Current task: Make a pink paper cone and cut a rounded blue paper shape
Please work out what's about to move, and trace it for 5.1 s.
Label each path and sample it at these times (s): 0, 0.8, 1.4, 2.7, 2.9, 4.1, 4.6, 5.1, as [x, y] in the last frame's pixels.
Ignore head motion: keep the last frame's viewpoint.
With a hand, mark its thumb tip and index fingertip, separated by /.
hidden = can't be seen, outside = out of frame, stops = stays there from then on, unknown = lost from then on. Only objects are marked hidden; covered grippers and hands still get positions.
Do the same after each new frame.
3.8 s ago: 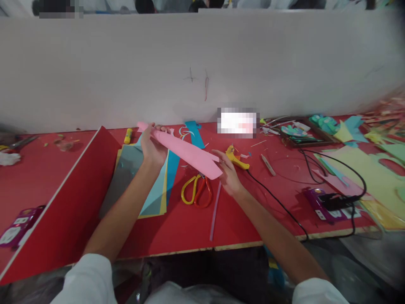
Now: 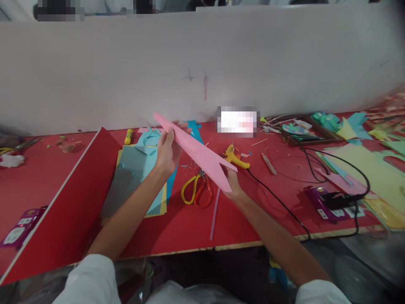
pink paper cone: [199, 155] [203, 153] [202, 144] [198, 143] [190, 147] [208, 182] stops
left hand: [173, 125]/[177, 123] [159, 118]/[158, 123] [153, 116]/[153, 121] [169, 128]/[170, 117] [154, 117]/[159, 113] [215, 153]/[207, 146] [208, 150]/[205, 155] [206, 152]/[206, 157]

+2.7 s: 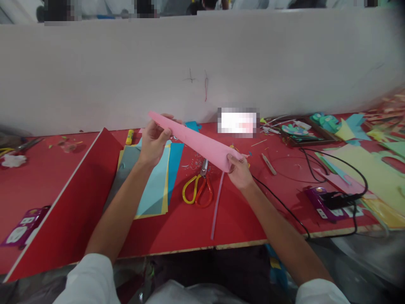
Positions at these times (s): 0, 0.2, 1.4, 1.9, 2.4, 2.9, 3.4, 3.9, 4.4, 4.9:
pink paper cone: [199, 144] [191, 148] [209, 182] [209, 180] [208, 183] [214, 189] [219, 195] [196, 155] [182, 151] [188, 162]
left hand: [172, 128]/[172, 118] [157, 118]/[161, 113] [216, 154]/[208, 146] [209, 150]/[206, 155] [207, 153]/[207, 157] [212, 151]/[210, 156] [217, 150]/[217, 150] [172, 118]/[170, 122] [148, 113]/[148, 127] [161, 116]/[159, 129]
right hand: [227, 155]/[228, 151] [240, 148]/[226, 158] [204, 168]/[208, 153] [201, 171]/[207, 151] [204, 169]/[213, 146] [211, 164]/[215, 147] [216, 164]/[207, 166] [218, 157]/[213, 160] [213, 164]/[215, 154] [208, 174]/[203, 163]

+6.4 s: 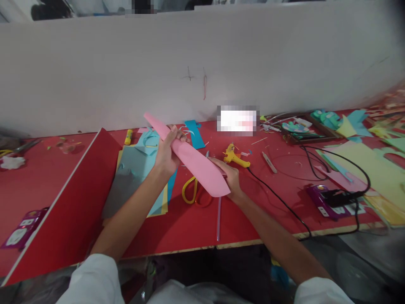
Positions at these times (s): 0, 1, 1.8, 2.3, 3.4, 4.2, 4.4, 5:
pink paper cone: [192, 160] [178, 145] [210, 172] [201, 171] [200, 176] stops
yellow hot glue gun: [234, 156] [234, 156] [234, 156] [234, 156] [224, 154] [221, 161] stops
left hand: [179, 124]/[172, 133] [179, 124]/[176, 129] [208, 161]/[213, 156] [200, 153]/[203, 157] [206, 160]/[207, 161] stops
right hand: [211, 171]/[207, 159] [206, 171]/[202, 154] [216, 159]/[211, 155] [222, 156]/[220, 160] [229, 162]/[226, 155] [216, 166]/[220, 167] stops

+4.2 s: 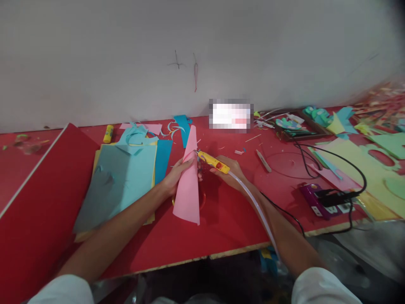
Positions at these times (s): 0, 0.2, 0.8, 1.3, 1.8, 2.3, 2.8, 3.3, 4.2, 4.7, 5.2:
pink paper cone: [189, 180] [189, 180] [191, 179] [191, 174] [191, 173] [192, 172] [192, 176] [189, 171] stops
left hand: [197, 159]/[198, 165] [198, 159]/[198, 165] [197, 161]/[198, 161] [199, 163]/[197, 155] [198, 162]/[197, 157] [200, 160]/[198, 154] [195, 161]/[189, 167] [226, 194]/[240, 193] [226, 189]/[231, 189] [219, 183]/[232, 176] [228, 185]/[225, 172]

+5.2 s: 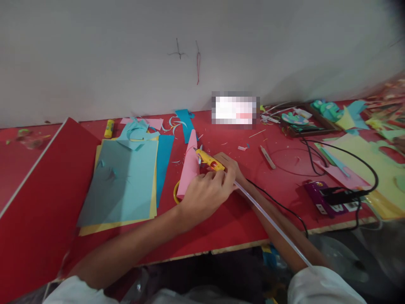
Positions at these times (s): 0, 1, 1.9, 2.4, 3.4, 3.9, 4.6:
pink paper cone: [190, 167] [190, 167] [190, 167] [190, 167] [195, 169] [203, 170] [192, 158]
yellow hot glue gun: [210, 160] [220, 152] [219, 155] [211, 158] [213, 156] [215, 154] [219, 152]
left hand: [230, 182]/[228, 169] [235, 183]/[224, 166] [225, 181]/[233, 178] [220, 182]/[226, 179] [200, 147]/[200, 150] [211, 165]/[205, 141] [197, 145]/[197, 139]
right hand: [210, 166]/[211, 167] [221, 161]/[218, 154] [218, 163]/[217, 156] [212, 165]/[210, 163] [208, 162]/[209, 159] [210, 161]/[211, 158] [215, 158]/[215, 158]

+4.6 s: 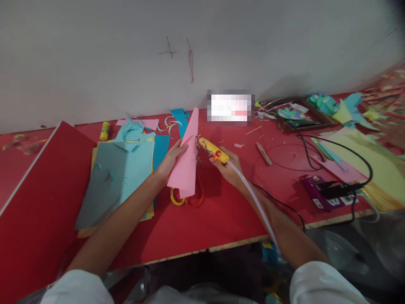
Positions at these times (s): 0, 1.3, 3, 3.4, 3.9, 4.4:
left hand: [191, 144]/[192, 138] [198, 150]/[197, 142] [186, 142]/[198, 153] [184, 141]/[197, 153] [185, 141]/[197, 154] [188, 144]/[194, 144]
right hand: [210, 157]/[210, 157] [209, 158]/[211, 159] [207, 160]/[210, 161] [205, 162]/[210, 162] [203, 165]/[210, 167] [207, 159]/[208, 159]

